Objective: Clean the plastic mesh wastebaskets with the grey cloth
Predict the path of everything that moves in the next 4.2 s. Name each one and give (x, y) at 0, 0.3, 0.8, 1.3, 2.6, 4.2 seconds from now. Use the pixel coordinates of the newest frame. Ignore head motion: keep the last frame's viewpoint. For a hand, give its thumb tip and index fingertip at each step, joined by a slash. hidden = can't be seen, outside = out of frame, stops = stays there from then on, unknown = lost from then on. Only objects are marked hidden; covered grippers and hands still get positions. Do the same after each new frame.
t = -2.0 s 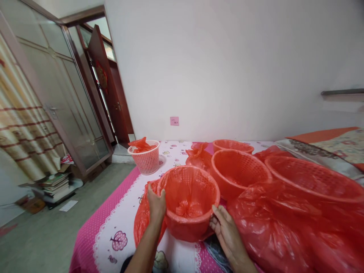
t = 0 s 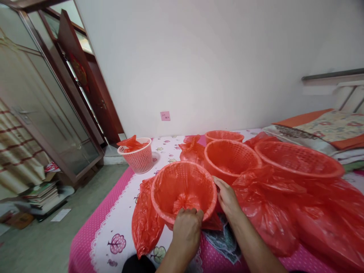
right hand: (213, 179)/(212, 177) (210, 180)/(210, 179) (211, 186)/(210, 184) (210, 191)/(210, 188) (209, 213)/(208, 215) (208, 210)/(204, 214)

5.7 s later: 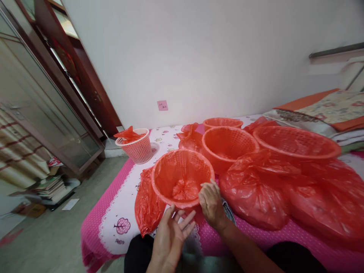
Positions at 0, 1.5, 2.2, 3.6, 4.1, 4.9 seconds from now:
pink mesh wastebasket with red bag liner: (183, 183) (184, 182) (185, 181) (183, 178) (177, 180) (174, 186)
left hand: (176, 205)/(176, 207) (146, 190)/(147, 184) (148, 190)/(151, 181) (180, 197)/(180, 197) (174, 206)/(174, 204) (172, 216)/(169, 213)
right hand: (202, 194)/(199, 198) (195, 202)/(197, 200) (195, 201)/(196, 199) (195, 197)/(194, 197) (189, 201)/(190, 204) (184, 212)/(185, 213)

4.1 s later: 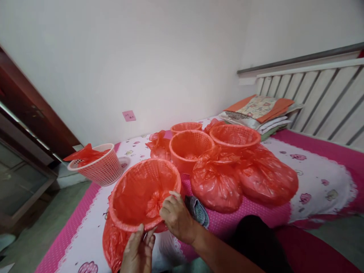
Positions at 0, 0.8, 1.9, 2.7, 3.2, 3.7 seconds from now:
pink mesh wastebasket with red bag liner: (146, 196) (144, 203) (148, 193) (146, 178) (187, 177) (303, 175)
left hand: (144, 225)/(144, 224) (145, 237)/(140, 235) (143, 215)/(140, 218) (139, 195)/(136, 196) unknown
right hand: (160, 214)/(162, 217) (156, 228)/(158, 228) (183, 213)/(179, 199) (250, 236)/(248, 230) (249, 234)/(247, 229) (251, 232)/(249, 227)

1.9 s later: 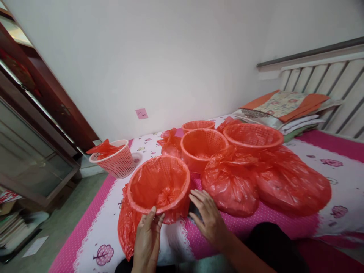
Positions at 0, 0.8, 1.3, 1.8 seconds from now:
pink mesh wastebasket with red bag liner: (159, 188) (157, 174) (200, 175) (349, 182)
left hand: (155, 208)/(152, 211) (151, 189)/(148, 189) unknown
right hand: (194, 210)/(190, 196) (266, 243)/(264, 237) (265, 242)/(262, 236) (267, 240)/(264, 234)

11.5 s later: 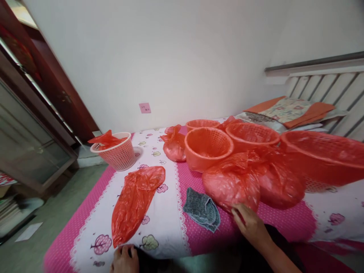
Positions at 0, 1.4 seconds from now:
left hand: (130, 247)/(131, 247) (135, 252)/(138, 250)
right hand: (233, 211)/(229, 206) (247, 231)/(244, 223)

